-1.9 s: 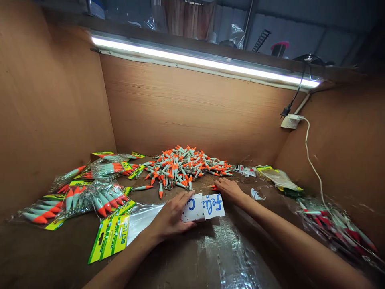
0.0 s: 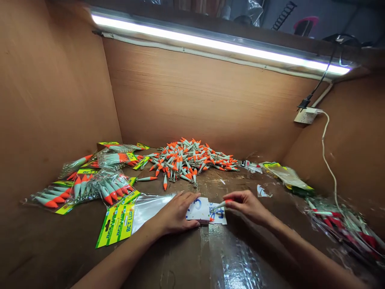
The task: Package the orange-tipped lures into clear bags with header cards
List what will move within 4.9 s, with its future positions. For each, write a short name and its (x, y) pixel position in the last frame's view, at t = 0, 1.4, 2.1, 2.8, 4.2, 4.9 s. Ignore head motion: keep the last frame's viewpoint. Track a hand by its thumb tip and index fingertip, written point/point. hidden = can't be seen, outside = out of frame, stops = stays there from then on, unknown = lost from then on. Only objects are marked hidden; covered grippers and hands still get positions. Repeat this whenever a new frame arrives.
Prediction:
white card sleeve with blue lettering: (203, 211) (204, 213) (207, 216) (208, 217) (211, 220) (215, 222)
orange-tipped lure: (211, 220) (212, 222) (214, 226) (215, 226) (225, 233) (224, 236)
orange-tipped lure: (219, 206) (213, 216) (215, 219) (216, 220) (225, 227) (225, 229)
orange-tipped lure: hidden hidden (218, 148) (229, 155) (223, 220) (224, 221)
left hand: (197, 225)/(203, 196) (195, 231)/(203, 196) (198, 237)/(208, 199) (197, 233)/(209, 200) (205, 239)/(213, 202) (204, 239)/(214, 203)

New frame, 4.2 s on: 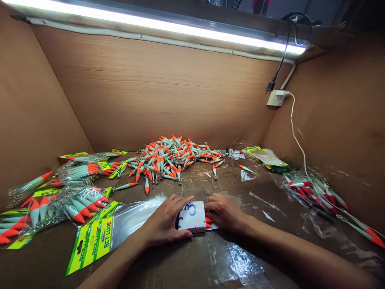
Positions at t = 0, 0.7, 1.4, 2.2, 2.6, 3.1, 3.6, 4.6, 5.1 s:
white card sleeve with blue lettering: (194, 216) (198, 218) (198, 217) (196, 209) (199, 206) (198, 215) (203, 225) (222, 199) (228, 219)
clear bag with yellow header card: hidden hidden hidden hidden hidden (129, 222) (142, 221) (156, 193) (173, 231)
orange-tipped lure: (208, 226) (207, 229) (208, 227) (206, 219) (208, 216) (210, 226) hidden hidden hidden
orange-tipped lure: (208, 220) (208, 222) (208, 221) (207, 213) (208, 210) (210, 220) hidden hidden hidden
orange-tipped lure: (208, 213) (207, 214) (206, 214) (206, 207) (207, 205) (209, 215) hidden hidden hidden
orange-tipped lure: (245, 169) (242, 167) (208, 204) (204, 200) (207, 199) (208, 210) hidden hidden hidden
orange-tipped lure: (215, 171) (215, 171) (215, 171) (212, 167) (219, 192) (209, 204) hidden hidden hidden
left hand: (190, 236)/(195, 198) (189, 236)/(196, 198) (189, 236)/(196, 200) (186, 227)/(193, 192) (187, 224)/(193, 189) (191, 236)/(197, 199) (149, 213)/(145, 203) (158, 180)/(163, 177) (194, 220)/(204, 204)
right hand: (205, 213)/(205, 215) (238, 163)/(239, 161) (213, 205)/(212, 204) (215, 167)/(212, 167) (228, 195)/(224, 194) (208, 203)/(206, 203) (218, 230)/(191, 217) (230, 212)/(229, 196) (249, 235)/(234, 213)

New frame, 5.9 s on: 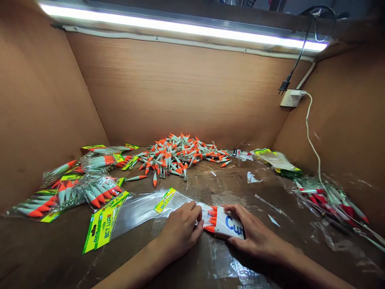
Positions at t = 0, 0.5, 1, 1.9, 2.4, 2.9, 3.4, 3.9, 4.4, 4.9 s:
white card sleeve with blue lettering: (224, 222) (223, 223) (220, 222) (216, 224) (218, 222) (217, 221) (218, 220) (220, 221) (220, 221) (216, 218)
clear bag with yellow header card: (177, 206) (173, 208) (169, 208) (174, 209) (174, 207) (173, 207) (176, 206) (175, 206) (177, 203) (178, 203)
left hand: (201, 221)/(202, 222) (204, 222)/(206, 221) (191, 201)/(192, 210) (202, 207)/(206, 214) (195, 231)/(206, 215) (199, 227)/(205, 216) (205, 228)/(210, 223) (208, 213)/(211, 210) (209, 219)/(213, 223) (194, 222)/(201, 197)
right hand: (235, 239)/(226, 214) (232, 240)/(225, 203) (231, 242)/(221, 206) (222, 240)/(212, 226) (224, 239)/(214, 210) (223, 238)/(213, 210) (224, 237)/(215, 208) (224, 236)/(216, 208) (224, 236)/(216, 207) (225, 235)/(217, 203)

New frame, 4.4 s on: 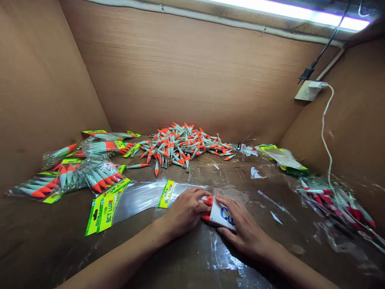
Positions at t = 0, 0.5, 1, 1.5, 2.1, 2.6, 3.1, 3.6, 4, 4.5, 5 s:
white card sleeve with blue lettering: (221, 214) (217, 211) (215, 202) (216, 203) (214, 206) (212, 206) (225, 207) (224, 207) (223, 207) (218, 206) (216, 206)
clear bag with yellow header card: (178, 194) (180, 194) (180, 193) (178, 191) (178, 189) (174, 188) (179, 186) (179, 187) (182, 186) (185, 186) (184, 190)
left hand: (210, 212)/(214, 216) (194, 214)/(203, 190) (196, 217)/(203, 190) (197, 204)/(197, 208) (201, 200)/(199, 196) (192, 192)/(194, 194) (193, 192)/(196, 193) (199, 202)/(204, 194) (199, 208)/(205, 195) (202, 206)/(209, 194) (204, 210)/(211, 195)
right hand: (224, 229)/(218, 201) (225, 228)/(219, 197) (227, 214)/(219, 187) (223, 217)/(217, 186) (220, 219)/(217, 187) (218, 220)/(214, 189) (242, 221)/(230, 187) (237, 221)/(226, 187) (238, 220)/(226, 187) (223, 219)/(218, 189) (220, 220)/(213, 188)

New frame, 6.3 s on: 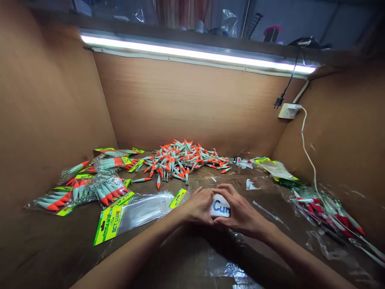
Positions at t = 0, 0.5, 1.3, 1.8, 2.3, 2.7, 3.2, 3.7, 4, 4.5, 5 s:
white card sleeve with blue lettering: (220, 207) (193, 177) (187, 158) (189, 154) (181, 134) (197, 164) (208, 185) (206, 181) (206, 179) (211, 163) (237, 187)
clear bag with yellow header card: (186, 201) (196, 204) (187, 179) (190, 175) (184, 157) (201, 194) (208, 217) (203, 217) (202, 216) (203, 212) (199, 216)
left hand: (221, 227)/(223, 196) (192, 175)/(203, 172) (195, 176)/(194, 162) (200, 166)/(195, 153) (194, 155)/(187, 130) (196, 167)/(205, 161) (197, 186)/(216, 180) (214, 208)/(212, 205) (214, 206)/(210, 202) (214, 209)/(209, 207) (210, 206)/(206, 207)
right hand: (220, 221)/(212, 192) (219, 163)/(224, 132) (224, 159)/(224, 137) (231, 156)/(230, 135) (231, 157)/(229, 136) (223, 159)/(221, 140) (210, 171)/(206, 165) (207, 166)/(206, 160) (207, 163)/(207, 157) (220, 151)/(220, 145) (235, 174)/(234, 169)

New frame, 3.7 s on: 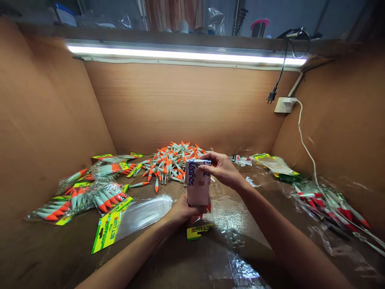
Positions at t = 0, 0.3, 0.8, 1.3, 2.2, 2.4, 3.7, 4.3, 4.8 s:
white card sleeve with blue lettering: (199, 183) (197, 181) (201, 165) (233, 187) (229, 181) stops
clear bag with yellow header card: (199, 220) (198, 219) (199, 215) (195, 218) (199, 225) (196, 221) (194, 227) (195, 222) (195, 216)
left hand: (209, 210)/(209, 207) (209, 207)/(206, 204) (210, 211)/(205, 208) (205, 208)/(203, 209) (209, 214)/(208, 210) (207, 216)/(207, 203) (206, 211)/(210, 205) (200, 219)/(203, 198) (202, 227)/(200, 198)
right hand: (200, 168)/(199, 161) (199, 165)/(199, 159) (210, 152)/(211, 145) (231, 173)/(231, 168) (217, 199)/(208, 193) (216, 201)/(210, 198) (213, 212)/(212, 211) (214, 217)/(214, 216) (213, 218)/(213, 215)

